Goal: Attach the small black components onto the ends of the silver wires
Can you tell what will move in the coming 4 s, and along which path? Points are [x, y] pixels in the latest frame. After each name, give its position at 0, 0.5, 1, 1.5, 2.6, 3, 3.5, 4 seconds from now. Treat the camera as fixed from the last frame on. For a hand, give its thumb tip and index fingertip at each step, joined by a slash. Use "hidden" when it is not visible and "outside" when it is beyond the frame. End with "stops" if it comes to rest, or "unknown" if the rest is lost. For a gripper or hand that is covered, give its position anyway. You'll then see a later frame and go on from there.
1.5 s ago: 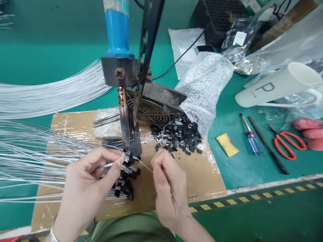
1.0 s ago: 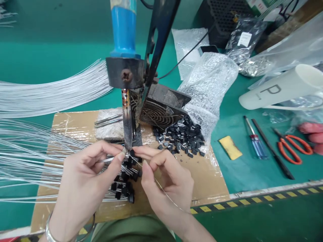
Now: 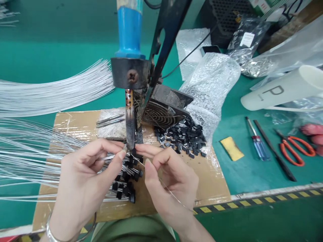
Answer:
thin solder wire: [162, 182] [162, 184] [160, 183] [160, 184] [160, 185] [161, 189] [160, 191] [160, 193]
right hand: [143, 164]/[149, 176] [141, 164]/[148, 174] [141, 163]/[147, 174] [141, 163]/[146, 173] [140, 163]/[145, 174] [140, 164]/[145, 176] [138, 164]/[141, 175] [138, 165]/[140, 174]

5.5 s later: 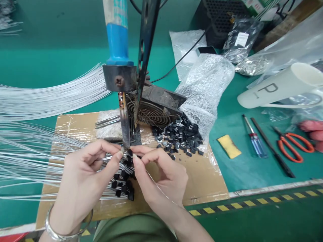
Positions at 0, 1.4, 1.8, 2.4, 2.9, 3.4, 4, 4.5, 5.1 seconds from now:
thin solder wire: [158, 187] [158, 186] [158, 186] [157, 186] [158, 187] [210, 160] [201, 158] [200, 160] [197, 162]
small bunch of silver wires: [106, 159] [106, 158] [107, 158] [106, 157] [106, 158] [101, 167] hidden hidden hidden
small black component: [129, 153] [129, 152] [129, 152] [129, 151] [129, 152] [127, 159] hidden hidden hidden
small bunch of silver wires: hidden hidden hidden hidden hidden hidden hidden [79, 98] [57, 133]
left hand: [121, 154]/[121, 157] [121, 153]/[121, 155] [122, 154]/[122, 157] [121, 152]/[121, 156] [121, 154]/[122, 157] [117, 160]/[120, 162] [68, 116]/[70, 118] [86, 98]/[86, 103] [75, 124]/[79, 124]
right hand: [134, 162]/[137, 170] [134, 161]/[136, 169] [135, 160]/[138, 169] [134, 159]/[136, 167] [135, 160]/[137, 168] [226, 149]/[193, 147] [209, 148]/[188, 150] [201, 148]/[184, 152] [196, 149]/[182, 153]

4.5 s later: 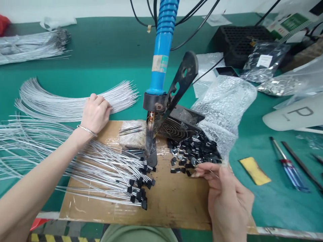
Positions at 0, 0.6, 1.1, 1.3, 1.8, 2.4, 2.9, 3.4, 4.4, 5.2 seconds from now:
thin solder wire: [220, 179] [216, 180] [189, 194] [179, 201] [176, 204] [178, 203] [183, 200] [182, 193] [182, 194] [183, 189]
small bunch of silver wires: [105, 106] [91, 134] [118, 184] [122, 183] [125, 183] [128, 182] [127, 179] stops
left hand: [111, 106]/[109, 111] [105, 128]/[107, 129] [134, 188]/[126, 199] [136, 187]/[128, 195] [140, 187]/[136, 196] [146, 182]/[144, 194] [142, 178]/[138, 184] [144, 177]/[141, 187] [141, 179]/[137, 187] [138, 176]/[136, 181]
right hand: [220, 166]/[202, 168] [215, 166]/[198, 169] [176, 181]/[168, 193] [152, 195]/[152, 196] [145, 189]/[149, 199] [148, 183]/[149, 193] [164, 173]/[147, 176] [147, 179]/[143, 178] [148, 179]/[146, 182] [151, 175]/[146, 180]

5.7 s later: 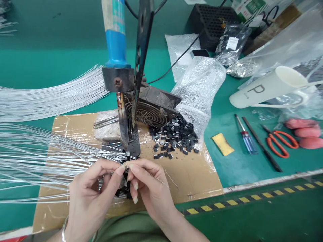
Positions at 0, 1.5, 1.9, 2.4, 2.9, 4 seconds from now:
thin solder wire: [164, 173] [164, 175] [158, 173] [189, 178] [197, 176] [166, 183]
small black component: hidden hidden hidden [169, 154] [171, 157] [132, 167]
right hand: [132, 165]/[127, 169] [133, 168]/[129, 172] [156, 159]/[133, 164] [172, 154]/[170, 154] [173, 159]/[169, 158] [135, 167]/[127, 161]

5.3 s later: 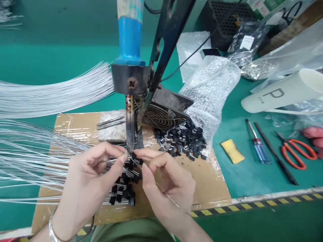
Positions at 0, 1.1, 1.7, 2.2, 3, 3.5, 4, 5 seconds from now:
thin solder wire: [161, 188] [164, 187] [162, 187] [161, 190] [162, 191] [162, 191] [161, 193] [160, 194]
right hand: [141, 169]/[146, 180] [143, 167]/[148, 179] [141, 167]/[146, 179] [141, 167]/[145, 178] [140, 167]/[145, 178] [140, 165]/[142, 177] [139, 169]/[142, 179] [138, 167]/[139, 176]

